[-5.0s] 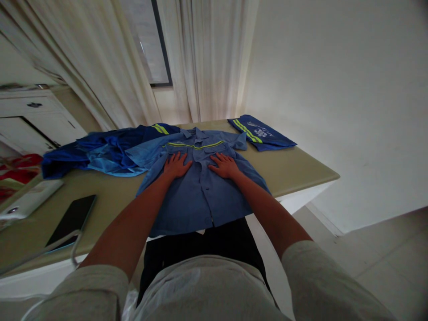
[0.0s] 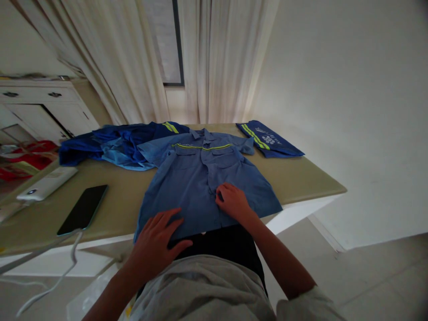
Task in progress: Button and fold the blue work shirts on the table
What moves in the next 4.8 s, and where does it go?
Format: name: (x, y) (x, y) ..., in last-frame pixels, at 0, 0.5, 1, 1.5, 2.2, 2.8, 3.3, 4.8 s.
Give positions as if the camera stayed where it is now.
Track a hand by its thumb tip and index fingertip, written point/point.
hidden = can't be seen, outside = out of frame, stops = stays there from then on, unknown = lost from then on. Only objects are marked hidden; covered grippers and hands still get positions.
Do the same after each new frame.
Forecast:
left hand: (184, 232)/(185, 220) (215, 190)/(214, 192) (215, 181)/(215, 182) (212, 193)/(211, 194) (216, 187)/(214, 187) (211, 189)/(214, 188) (211, 188)/(214, 188) (212, 185)/(209, 179)
right hand: (217, 196)/(217, 195) (222, 179)/(223, 187) (223, 174)/(226, 184) (221, 177)/(224, 186) (219, 183)/(221, 187) (217, 187)/(218, 189) (218, 184)/(218, 192) (214, 188)/(211, 188)

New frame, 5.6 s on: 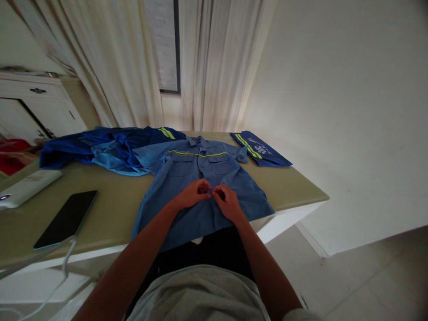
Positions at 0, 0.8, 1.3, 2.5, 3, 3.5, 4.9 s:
left hand: (212, 196)/(210, 190) (210, 200)/(211, 193) (212, 199)/(212, 193) (211, 199)/(211, 203) (208, 184)/(208, 184) stops
right hand: (214, 193)/(213, 194) (213, 194)/(213, 195) (213, 193)/(213, 195) (208, 180)/(209, 182) (212, 176)/(210, 176) (213, 175)/(213, 172) (211, 181)/(209, 175)

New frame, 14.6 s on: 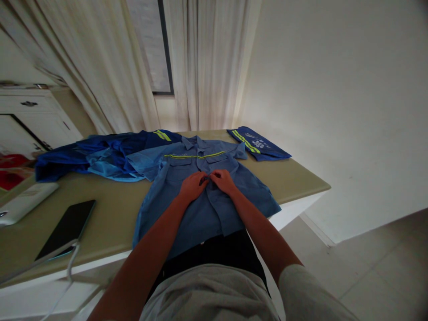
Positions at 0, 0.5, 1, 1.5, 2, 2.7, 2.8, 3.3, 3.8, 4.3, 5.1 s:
left hand: (207, 181)/(209, 178) (207, 179)/(205, 180) (206, 179)/(206, 178) (205, 178)/(204, 176) (202, 185)/(202, 177) (203, 178)/(200, 172) (203, 175)/(201, 172) (203, 167)/(203, 168) stops
right hand: (210, 175)/(210, 180) (210, 176)/(209, 180) (211, 179)/(208, 177) (209, 180)/(207, 180) (204, 176)/(210, 186) (209, 168)/(210, 171) (208, 167)/(211, 171) (207, 165)/(210, 167) (206, 164)/(209, 168) (206, 165)/(207, 168) (208, 169)/(208, 168)

